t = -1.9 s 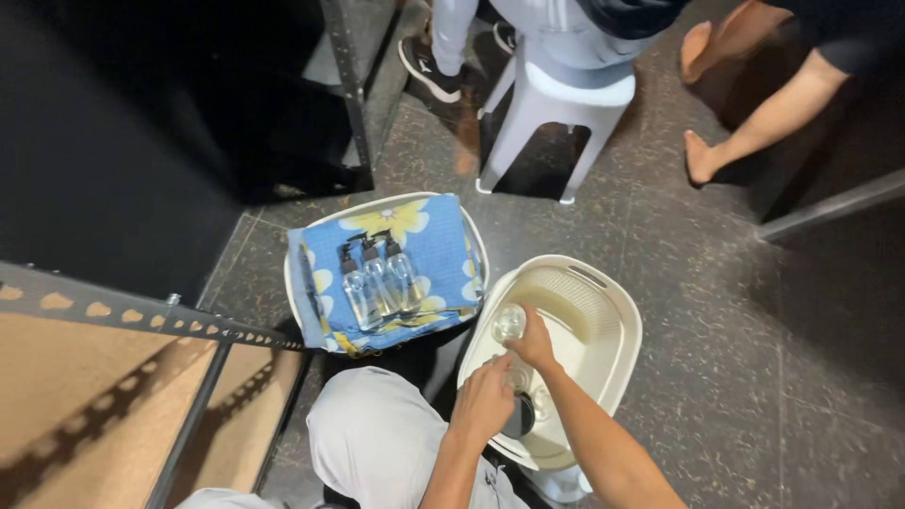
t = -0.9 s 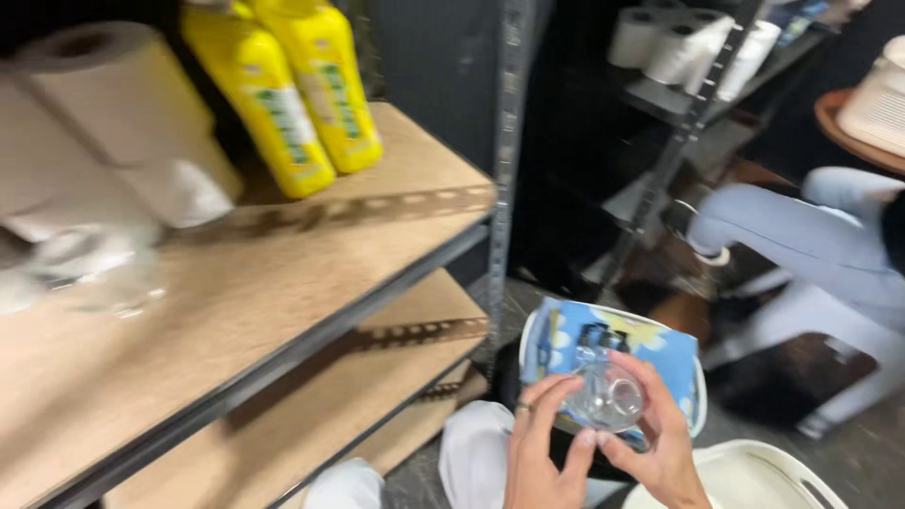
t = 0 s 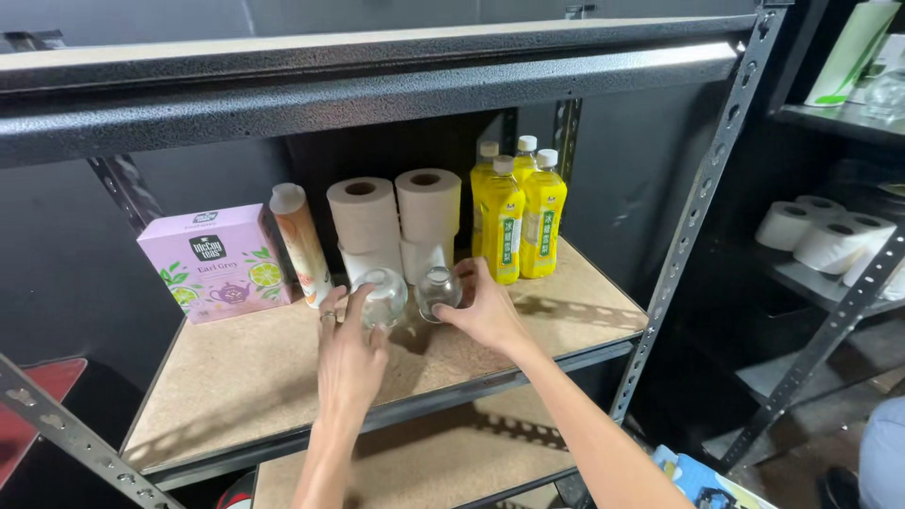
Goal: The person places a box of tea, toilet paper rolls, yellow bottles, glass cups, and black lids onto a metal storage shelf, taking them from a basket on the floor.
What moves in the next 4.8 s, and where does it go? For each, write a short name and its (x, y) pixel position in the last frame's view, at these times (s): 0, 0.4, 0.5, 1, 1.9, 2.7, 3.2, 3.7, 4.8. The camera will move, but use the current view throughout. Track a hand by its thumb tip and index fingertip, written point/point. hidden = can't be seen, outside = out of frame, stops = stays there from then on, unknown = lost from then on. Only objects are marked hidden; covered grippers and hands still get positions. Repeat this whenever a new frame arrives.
round clear glass cup: (438, 293) (443, 285) (443, 283) (443, 273) stops
round clear glass cup: hidden hidden hidden hidden hidden hidden outside outside (398, 327)
left hand: (378, 333)/(371, 287) (382, 325)/(377, 284) (382, 325)/(377, 284) (410, 356)/(412, 323) outside outside outside outside (397, 362)/(367, 323)
right hand: (432, 311)/(455, 275) (437, 298)/(457, 266) (436, 296)/(457, 264) (556, 375)/(553, 349) outside outside outside outside (400, 351)/(418, 316)

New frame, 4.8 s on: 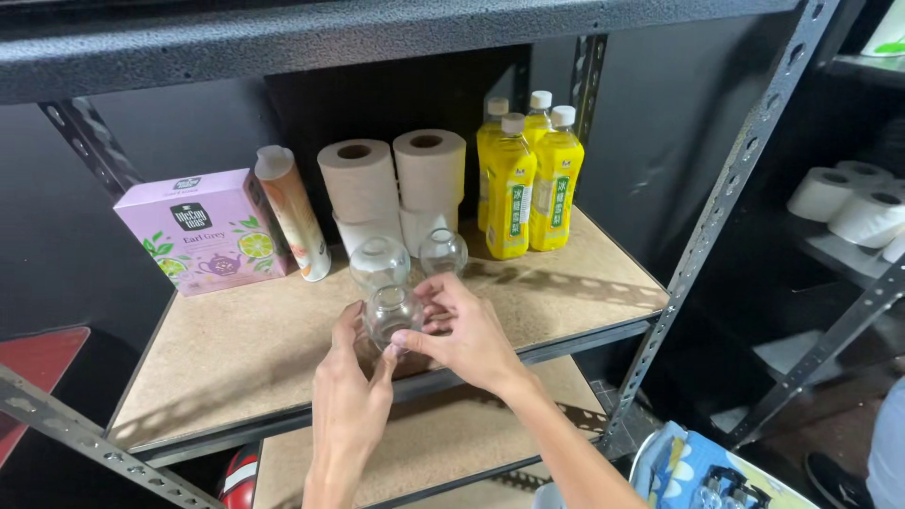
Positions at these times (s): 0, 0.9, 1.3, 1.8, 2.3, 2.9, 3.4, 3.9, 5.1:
round clear glass cup: (392, 314) (417, 299) (417, 299) (417, 299) (417, 299) (417, 299) (388, 308) (359, 312) hidden
round clear glass cup: hidden hidden outside hidden hidden outside (490, 339) (430, 298) hidden
right hand: (394, 341)/(414, 301) (530, 408)/(527, 397) outside outside outside outside (498, 369)/(486, 312) (430, 315)/(431, 275) outside

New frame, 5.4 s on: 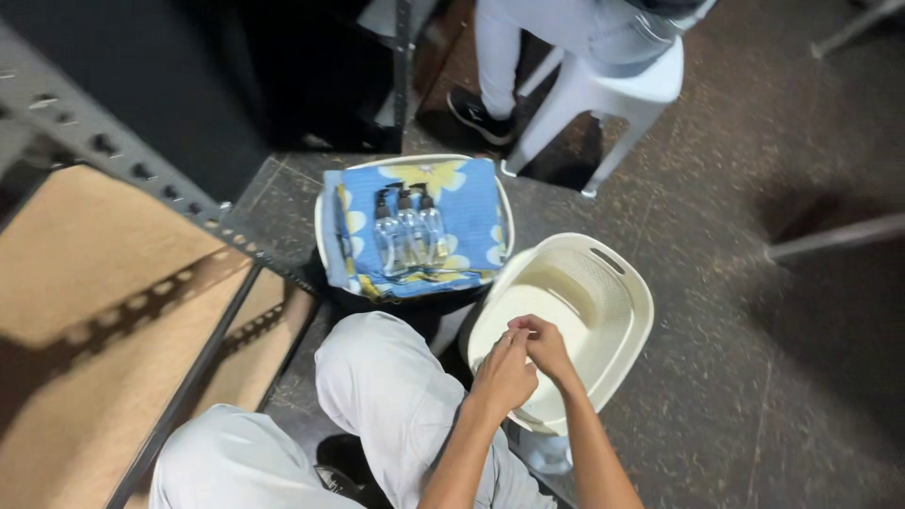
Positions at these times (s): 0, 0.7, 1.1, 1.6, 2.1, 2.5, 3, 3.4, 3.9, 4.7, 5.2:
round clear glass cup: (507, 359) (529, 332) (522, 297) outside hidden hidden hidden hidden hidden hidden hidden
round black lid: hidden hidden hidden hidden hidden hidden hidden hidden hidden (531, 341) (423, 309)
left hand: (531, 364)/(525, 334) (524, 374)/(526, 347) (504, 331)/(496, 291) outside unknown
right hand: (516, 339)/(511, 324) (524, 341)/(528, 314) (524, 313)/(516, 274) (25, 478)/outside unknown

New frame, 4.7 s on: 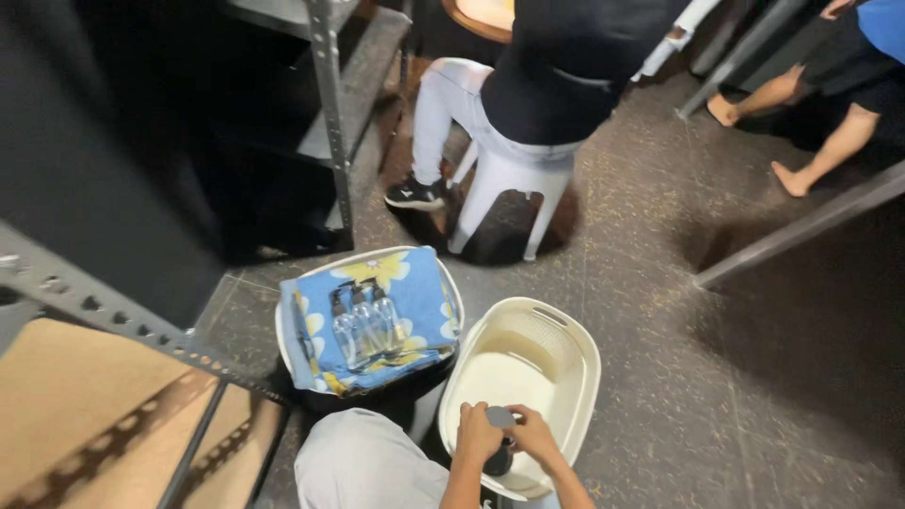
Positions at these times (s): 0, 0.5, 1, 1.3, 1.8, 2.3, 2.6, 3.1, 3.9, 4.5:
round black lid: (499, 417) (387, 404) outside hidden hidden hidden hidden hidden hidden hidden
left hand: (494, 430)/(485, 406) (373, 419)/(363, 389) outside unknown
right hand: (505, 430)/(503, 410) (396, 420)/(377, 372) outside unknown

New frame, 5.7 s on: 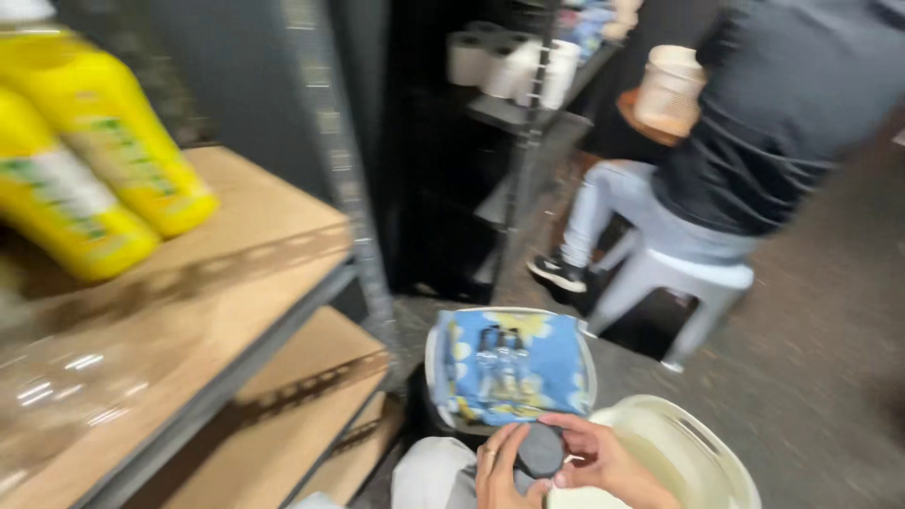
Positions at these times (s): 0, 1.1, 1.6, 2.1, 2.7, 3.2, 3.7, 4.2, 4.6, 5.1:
round black lid: (539, 450) outside outside outside stops
round black lid: hidden hidden hidden hidden hidden hidden outside outside outside (511, 455)
right hand: (550, 482)/(537, 423) outside outside unknown

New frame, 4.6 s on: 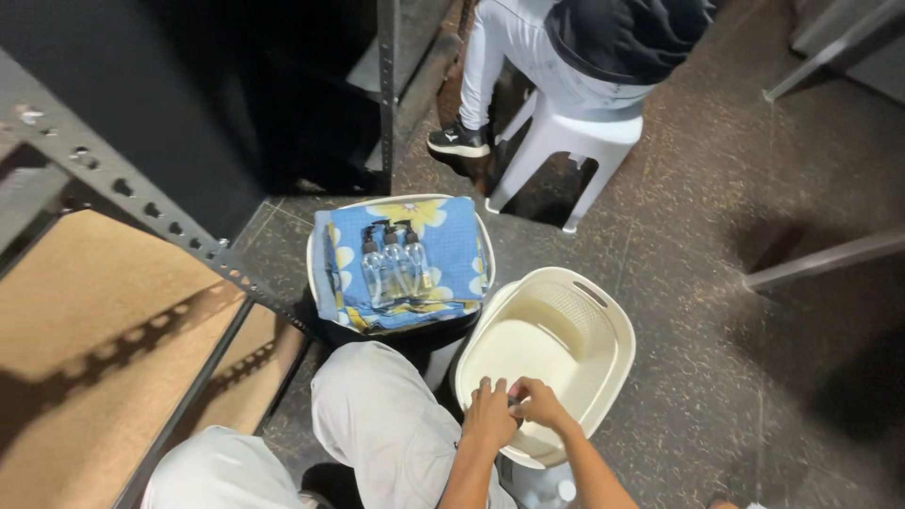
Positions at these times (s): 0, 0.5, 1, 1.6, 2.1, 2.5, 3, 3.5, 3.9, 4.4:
round black lid: (513, 406) (428, 375) outside hidden hidden hidden hidden hidden hidden hidden
round black lid: hidden (490, 428) (490, 428) (490, 428) (490, 428) (490, 428) (490, 428) (490, 428) (507, 406) (500, 405)
left hand: (508, 414)/(504, 386) (443, 408)/(404, 352) outside unknown
right hand: (517, 412)/(513, 399) (448, 387)/(424, 342) outside unknown

